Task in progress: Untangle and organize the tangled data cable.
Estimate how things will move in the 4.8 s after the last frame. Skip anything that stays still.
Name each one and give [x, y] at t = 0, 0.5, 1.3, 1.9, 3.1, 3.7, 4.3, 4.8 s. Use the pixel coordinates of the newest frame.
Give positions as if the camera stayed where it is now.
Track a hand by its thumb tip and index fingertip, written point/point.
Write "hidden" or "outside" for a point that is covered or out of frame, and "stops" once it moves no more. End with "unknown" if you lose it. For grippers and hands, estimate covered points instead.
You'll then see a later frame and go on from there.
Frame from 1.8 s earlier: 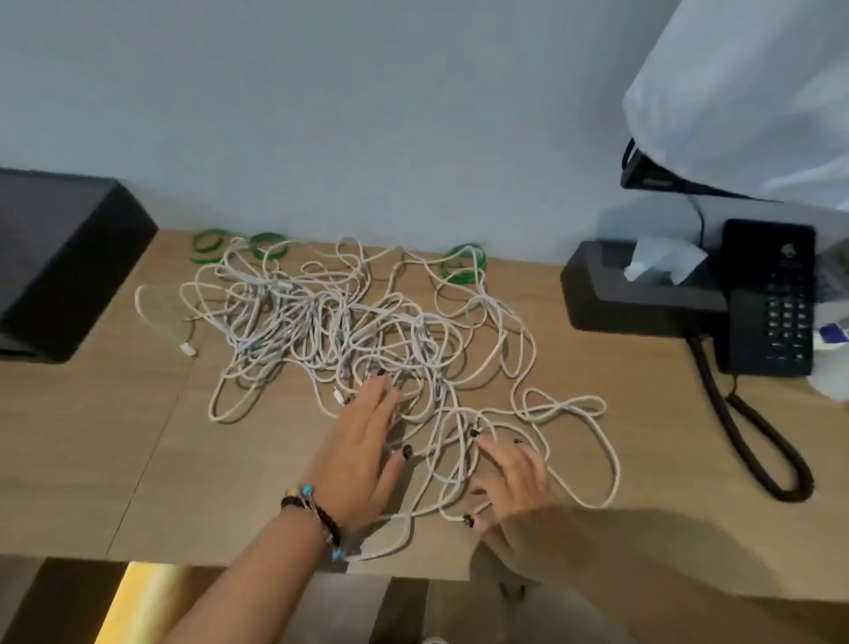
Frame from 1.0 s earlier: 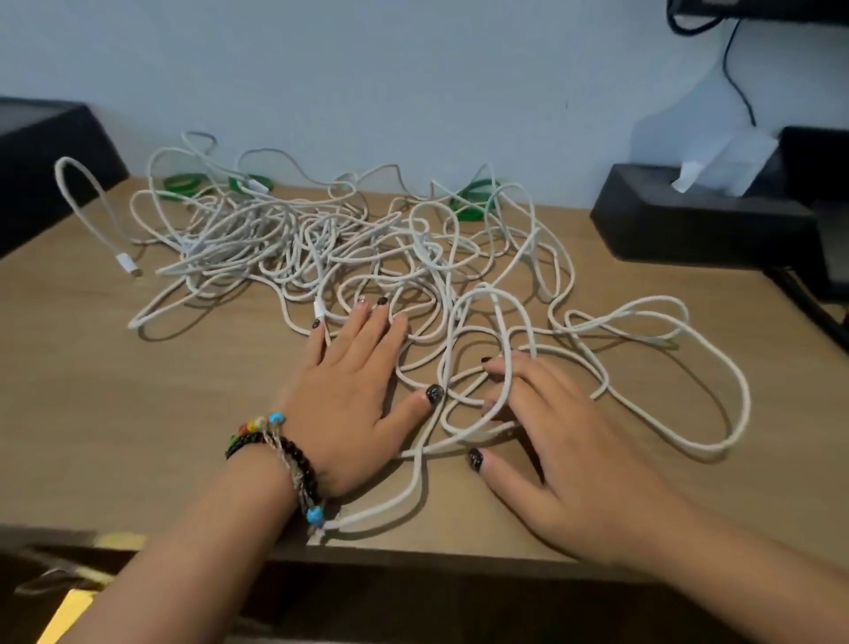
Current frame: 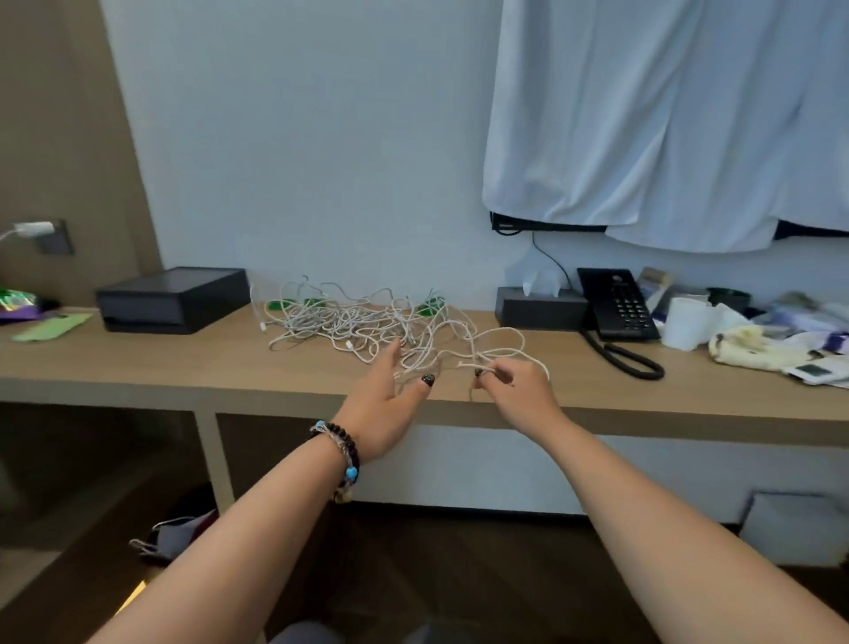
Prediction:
white data cable: [478, 356] [481, 347] [464, 344] [348, 346] [431, 345] [453, 340] [466, 333] [464, 333]
left hand: [428, 379]/[402, 331] [475, 413]/[434, 352] [449, 329]/[459, 338] [276, 356]/[279, 366] [408, 298]/[416, 303] [415, 300]/[416, 294] [426, 296]/[433, 290] [446, 306]/[447, 310]
right hand: [482, 377]/[475, 390] [490, 314]/[484, 318] [452, 280]/[440, 287] [328, 227]/[315, 249] [442, 305]/[441, 331] [448, 309]/[456, 315] [460, 292]/[437, 301] [451, 285]/[441, 297]

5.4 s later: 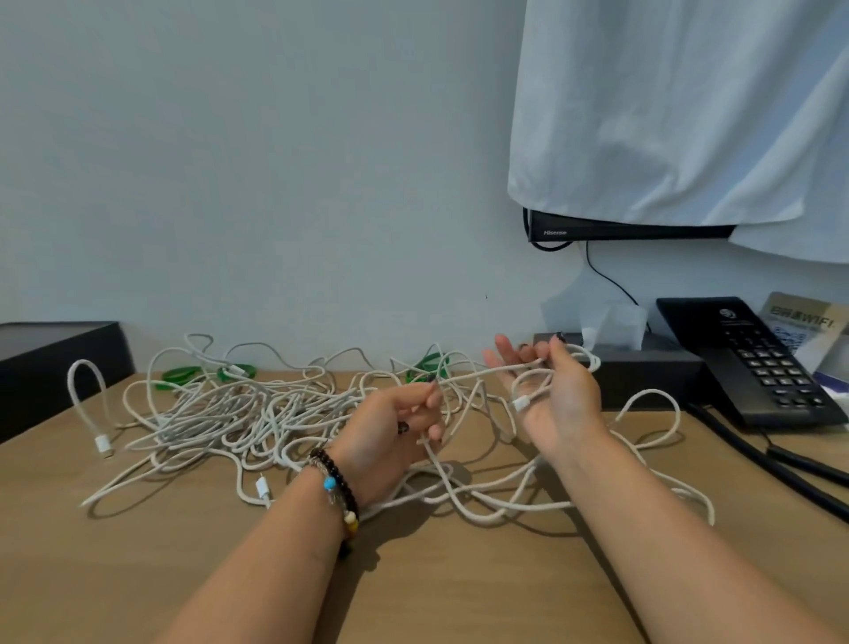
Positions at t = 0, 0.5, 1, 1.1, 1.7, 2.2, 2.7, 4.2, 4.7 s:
white data cable: [497, 432] [468, 447] [450, 444] [445, 442] [459, 446] [465, 452] [459, 406] [439, 391] [417, 403]
left hand: [440, 390]/[433, 406] [369, 393]/[373, 417] [383, 378]/[395, 397] [385, 377]/[396, 395] [402, 387]/[402, 414] [410, 389]/[409, 420] [385, 387]/[377, 416] [441, 390]/[444, 352] [427, 375]/[432, 385]
right hand: [550, 334]/[540, 349] [527, 334]/[534, 373] [412, 420]/[415, 421] [417, 418]/[426, 428] [451, 373]/[436, 398] [416, 404]/[455, 447] [499, 304]/[519, 341] [444, 336]/[442, 314] [411, 349]/[430, 330]

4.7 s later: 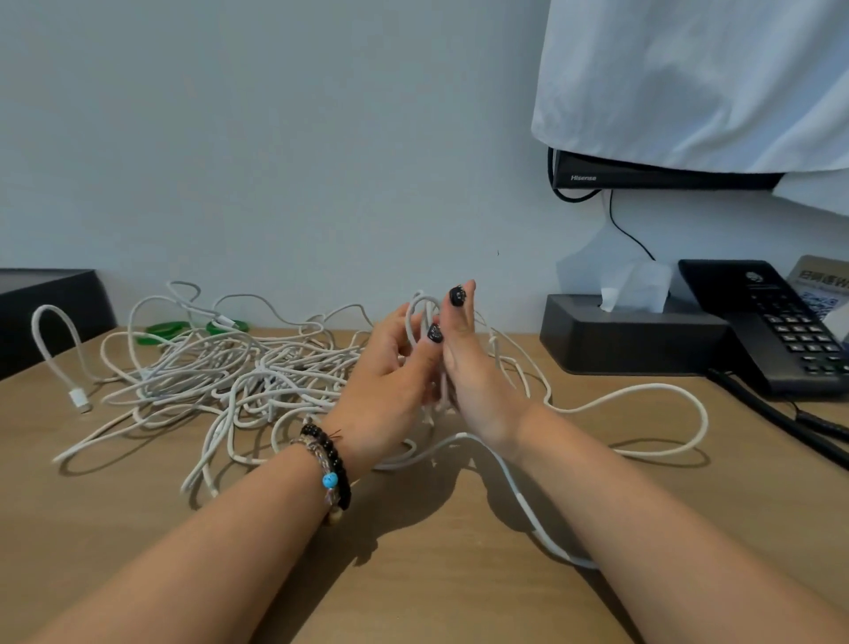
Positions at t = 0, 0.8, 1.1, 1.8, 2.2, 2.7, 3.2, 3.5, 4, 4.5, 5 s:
white data cable: [431, 359] [383, 344] [364, 337] [279, 326] [291, 334] [348, 361] [402, 376] [403, 376] [310, 327] [362, 344] [347, 335]
left hand: [444, 327]/[447, 340] [419, 314]/[427, 301] [380, 281]/[413, 295] [234, 232]/[268, 258] [307, 252]/[307, 259] [353, 274]/[367, 316] [412, 304]/[447, 358] [427, 318]/[425, 374] [303, 251]/[328, 301] [404, 303]/[415, 319] [370, 289]/[391, 310]
right hand: [433, 291]/[445, 281] [404, 350]/[399, 345] [415, 335]/[412, 325] [405, 344]/[414, 384] [420, 380]/[420, 410] [424, 336]/[426, 340] [425, 316]/[432, 343] [441, 305]/[447, 331] [437, 323]/[428, 352] [439, 335]/[419, 346] [411, 376]/[407, 339]

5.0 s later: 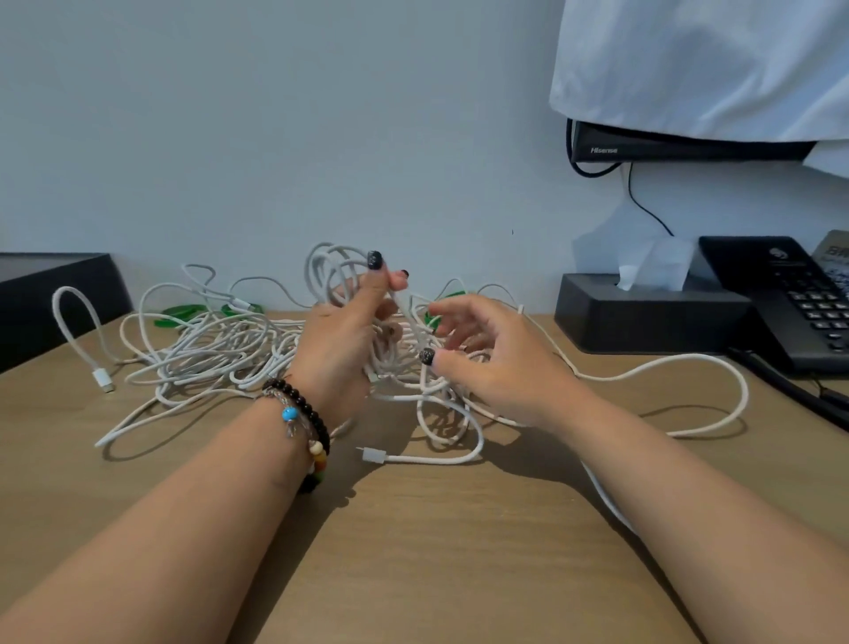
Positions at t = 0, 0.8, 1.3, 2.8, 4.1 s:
white data cable: [365, 312] [301, 300] [272, 308] [398, 344] [358, 294]
left hand: [387, 265]/[409, 286] [296, 244]/[307, 265] [244, 243]/[265, 267] [428, 367]/[445, 383] [399, 278]/[413, 297]
right hand: [430, 353]/[425, 316] [481, 321]/[472, 328] [402, 356]/[392, 393] [426, 342]/[435, 332] [481, 277]/[444, 287]

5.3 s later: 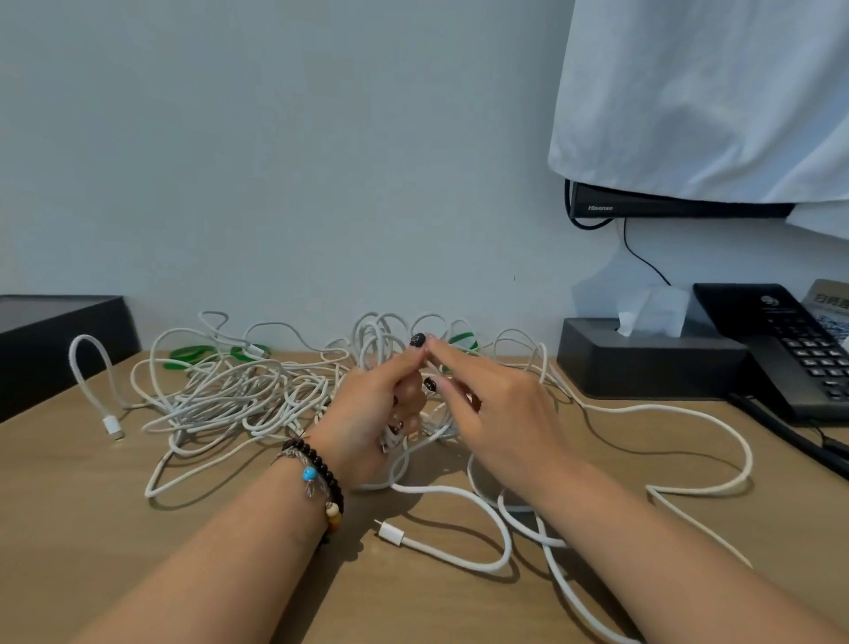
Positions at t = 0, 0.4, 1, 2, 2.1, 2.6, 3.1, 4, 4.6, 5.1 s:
white data cable: [387, 365] [373, 360] [308, 343] [367, 341] [327, 325] [413, 373] [407, 372] [317, 336] [409, 381] [406, 359]
left hand: [422, 346]/[426, 366] [391, 323]/[413, 345] [318, 277]/[315, 312] [396, 311]/[400, 328] [364, 291]/[369, 304] [452, 360]/[475, 378] [445, 365]/[448, 390] [327, 277]/[342, 332] [466, 434]/[429, 428] [418, 378]/[414, 368]
right hand: [434, 379]/[426, 329] [438, 383]/[422, 387] [451, 416]/[462, 447] [474, 354]/[471, 358] [487, 347]/[481, 350] [487, 343]/[476, 346] [458, 377]/[452, 397] [436, 416]/[425, 423] [444, 399]/[435, 396] [466, 395]/[452, 385]

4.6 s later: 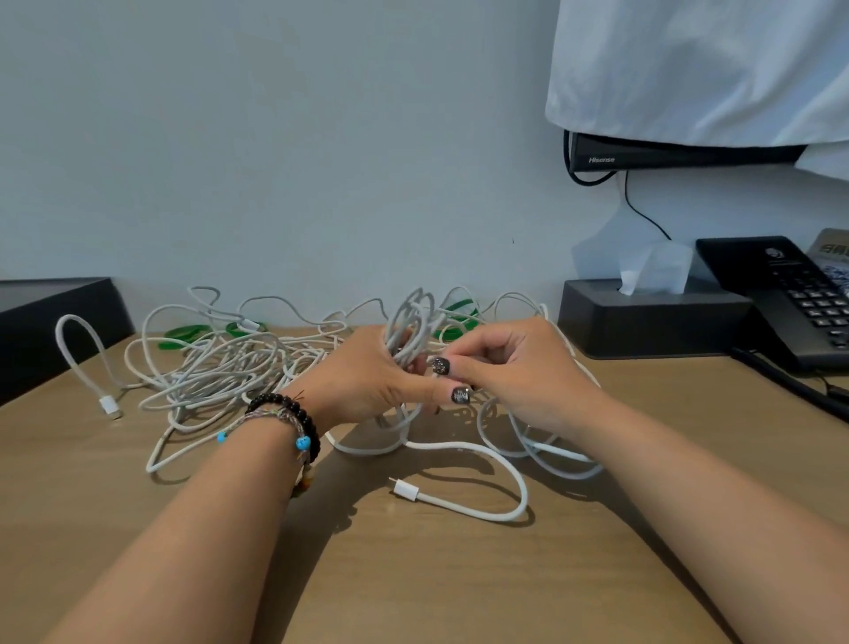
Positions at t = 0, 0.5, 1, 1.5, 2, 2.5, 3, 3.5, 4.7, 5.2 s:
white data cable: [409, 345] [405, 324] [423, 335] [434, 363] [415, 321] [367, 316] [389, 331] [364, 315] [405, 337] [358, 310]
left hand: [470, 395]/[431, 392] [419, 343]/[413, 333] [417, 345]/[424, 338] [423, 368]/[442, 366] [433, 328]/[438, 360] [427, 316]/[428, 299] [433, 341]/[445, 317] [383, 274]/[403, 285] [457, 397]/[437, 352] [391, 286]/[374, 341]
right hand: [446, 362]/[437, 359] [467, 357]/[453, 349] [458, 314]/[462, 366] [431, 340]/[442, 355] [490, 294]/[475, 331] [472, 318]/[451, 343] [459, 315]/[453, 351] [443, 337]/[442, 384] [440, 340]/[424, 372] [475, 313]/[463, 331]

